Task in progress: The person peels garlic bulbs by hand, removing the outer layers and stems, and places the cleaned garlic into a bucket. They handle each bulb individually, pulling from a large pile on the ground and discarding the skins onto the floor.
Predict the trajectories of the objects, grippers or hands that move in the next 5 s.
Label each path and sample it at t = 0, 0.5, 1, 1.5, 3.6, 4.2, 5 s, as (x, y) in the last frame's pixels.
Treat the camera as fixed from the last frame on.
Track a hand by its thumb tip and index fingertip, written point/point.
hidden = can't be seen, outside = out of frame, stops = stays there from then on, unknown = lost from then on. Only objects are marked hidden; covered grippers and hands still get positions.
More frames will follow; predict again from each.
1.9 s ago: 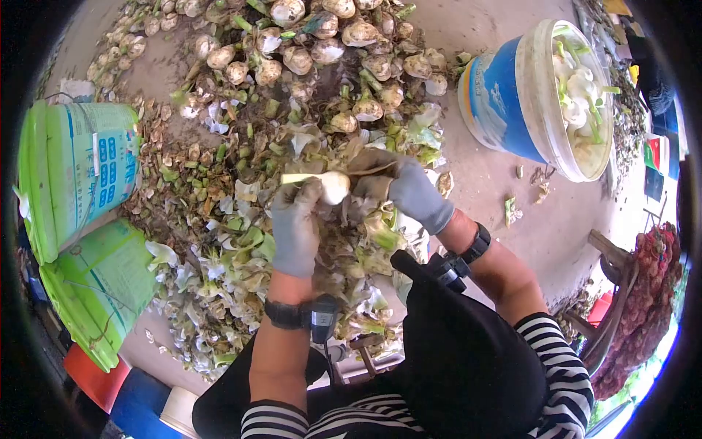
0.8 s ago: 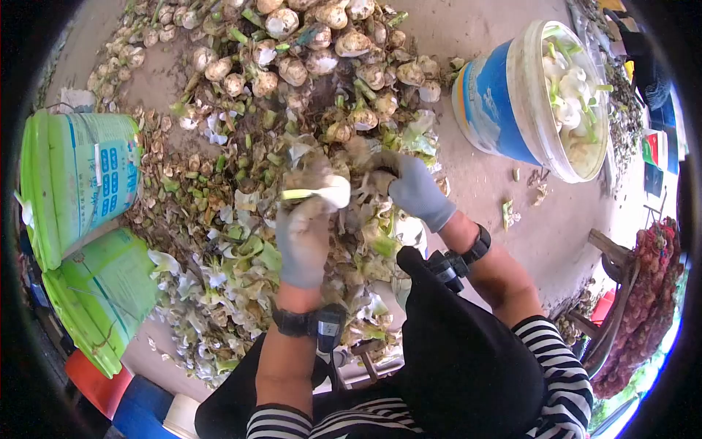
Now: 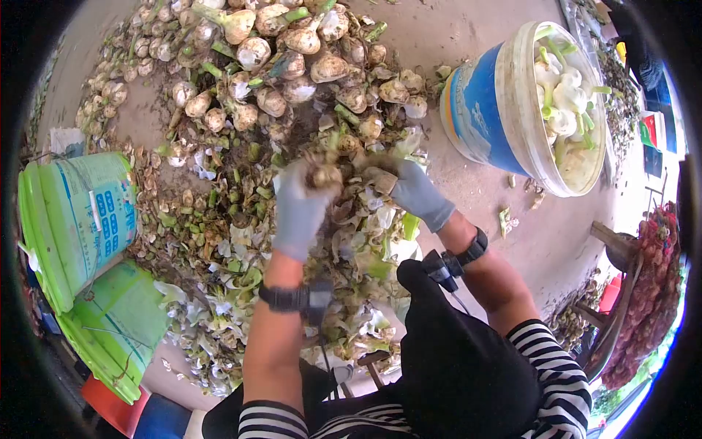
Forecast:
garlic bulb with stem: (324, 177) (341, 221) (336, 215) (310, 225) hidden hidden hidden
garlic bulb with stem: (349, 144) (349, 144) (349, 144) (349, 144) (349, 144) (359, 209) (340, 245)
left hand: (334, 185)/(313, 159) (352, 233)/(340, 201) (333, 226)/(313, 199) (297, 219)/(291, 204) (326, 192)/(307, 169) (369, 221)/(348, 189) (321, 219)/(317, 202)
right hand: (368, 179)/(363, 166) (365, 210)/(353, 198) (375, 232)/(354, 226) (355, 238)/(352, 217) (431, 176)/(422, 161) (361, 190)/(367, 191) (381, 236)/(368, 228)

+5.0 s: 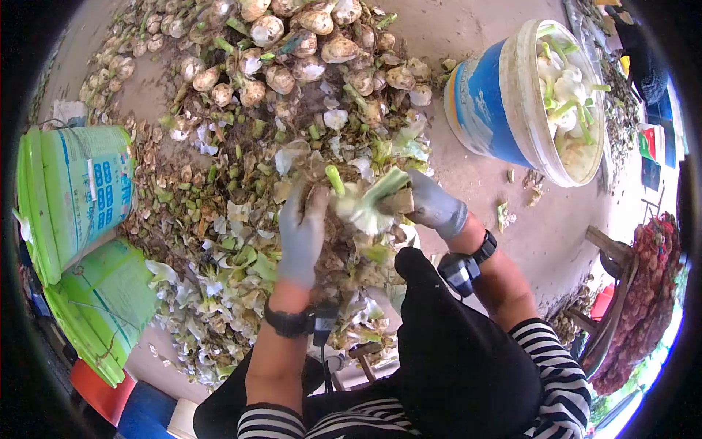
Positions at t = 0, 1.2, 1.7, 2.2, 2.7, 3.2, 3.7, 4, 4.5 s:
garlic bulb with stem: (347, 204) (318, 190) (327, 179) (331, 181) (331, 183) (338, 187) (338, 189) (343, 197) (340, 188)
left hand: (324, 191)/(320, 177) (288, 182)/(311, 173) (296, 180)/(314, 167) (310, 183)/(316, 180) (314, 190)/(315, 181) (324, 194)/(324, 187) (320, 199)/(324, 191) (327, 203)/(322, 199) (332, 193)/(330, 188)
right hand: (384, 211)/(370, 204) (358, 204)/(349, 178) (347, 196)/(342, 190) (346, 200)/(353, 177) (359, 198)/(362, 186) (366, 188)/(371, 181) (361, 195)/(366, 188) (361, 188)/(362, 185) (373, 199)/(367, 158)

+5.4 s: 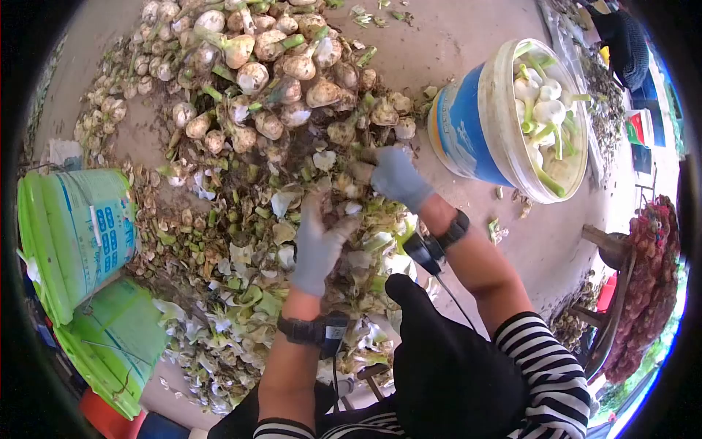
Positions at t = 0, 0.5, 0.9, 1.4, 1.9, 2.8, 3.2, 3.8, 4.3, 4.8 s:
garlic bulb with stem: (342, 201) (333, 233) (324, 224) (302, 243) (324, 254) (320, 232) (316, 244) (325, 239) (332, 234) (553, 147)
left hand: (352, 219)/(329, 187) (319, 242)/(333, 213) (317, 233)/(326, 217) (278, 232)/(291, 223) (300, 253)/(308, 234) (307, 251)/(302, 228) (293, 250)/(299, 228) (315, 254)/(314, 231) (315, 248)/(312, 226) (331, 174)/(318, 135)
right hand: (355, 166)/(365, 155) (356, 218)/(347, 209) (361, 233)/(347, 220) (369, 236)/(361, 227) (355, 261)/(349, 248) (331, 246)/(341, 234) (347, 227)/(353, 222) (338, 247)/(349, 248) (343, 242)/(355, 243) (332, 143)/(335, 131)

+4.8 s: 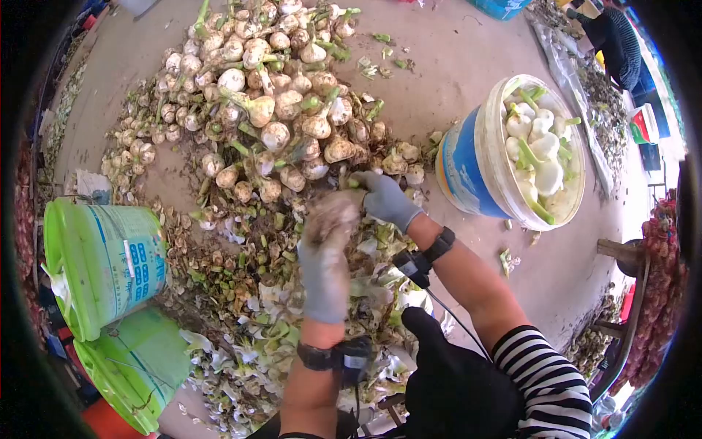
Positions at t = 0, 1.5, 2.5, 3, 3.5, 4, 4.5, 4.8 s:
garlic bulb with stem: hidden (310, 270) (320, 293) (322, 290) (307, 307) (111, 405) hidden hidden
garlic bulb with stem: (395, 164) (395, 164) (395, 164) (395, 164) (395, 164) (377, 220) (359, 272) (355, 277)
left hand: (348, 226)/(336, 192) (289, 259)/(309, 252) (297, 285)/(310, 270) (309, 291)/(303, 278) (280, 300)/(292, 282) (129, 366)/(120, 330) (360, 280)/(341, 250) (359, 294)/(348, 259)
right hand: (348, 194)/(351, 183) (359, 297)/(353, 291) (344, 283)/(333, 267) (339, 286)/(344, 276) (344, 295)/(335, 287) (395, 178)/(386, 157) (357, 258)/(356, 250) (365, 269)/(362, 262)

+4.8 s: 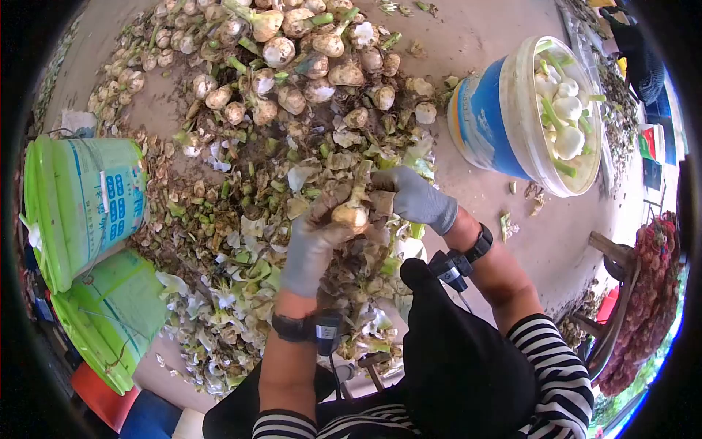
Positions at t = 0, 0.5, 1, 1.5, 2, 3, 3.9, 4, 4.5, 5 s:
garlic bulb with stem: (350, 216) (341, 211) (342, 216) (350, 234) (356, 182) (327, 209) (321, 216) (321, 213) (322, 210) (319, 218)
left hand: (358, 230)/(348, 190) (349, 223)/(336, 190) (349, 218)/(334, 189) (328, 202)/(325, 191) (288, 197)/(310, 181) (316, 204)/(312, 185) (296, 213)/(306, 193) (285, 213)/(296, 191) (293, 220)/(297, 198) (284, 212)/(290, 195)
right hand: (368, 202)/(363, 196) (357, 203)/(356, 202) (367, 209)/(360, 198) (378, 224)/(361, 216) (395, 209)/(376, 200) (351, 222)/(351, 204) (375, 197)/(369, 187) (374, 194)/(373, 188) (348, 213)/(347, 201) (339, 228)/(345, 217)

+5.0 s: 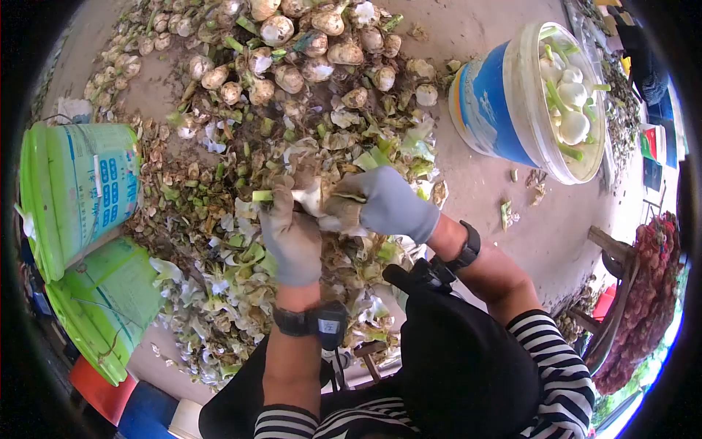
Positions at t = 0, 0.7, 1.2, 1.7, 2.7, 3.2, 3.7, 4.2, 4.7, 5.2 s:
garlic bulb with stem: (315, 198) (308, 198) (324, 173) (322, 176) hidden hidden hidden hidden hidden hidden
garlic bulb with stem: (426, 94) (426, 94) (426, 94) (426, 94) (421, 109) (371, 184) (357, 192) (346, 179) (331, 177) (348, 198)
left hand: (277, 190)/(285, 173) (245, 183)/(264, 174) (306, 163)/(309, 141) (288, 179)/(311, 146) (368, 165)/(370, 151) (377, 197)/(368, 171) (368, 204)/(355, 167) (334, 168)/(328, 162) (310, 170)/(319, 157) (335, 185)/(332, 170)
right hand: (335, 208)/(341, 196) (388, 170)/(381, 152) (348, 185)/(346, 179) (360, 190)/(356, 173) (425, 115)/(429, 96) (384, 170)/(373, 163) (382, 184)/(380, 176) (390, 187)/(382, 182) (379, 193)/(378, 183) (378, 206)/(373, 195)

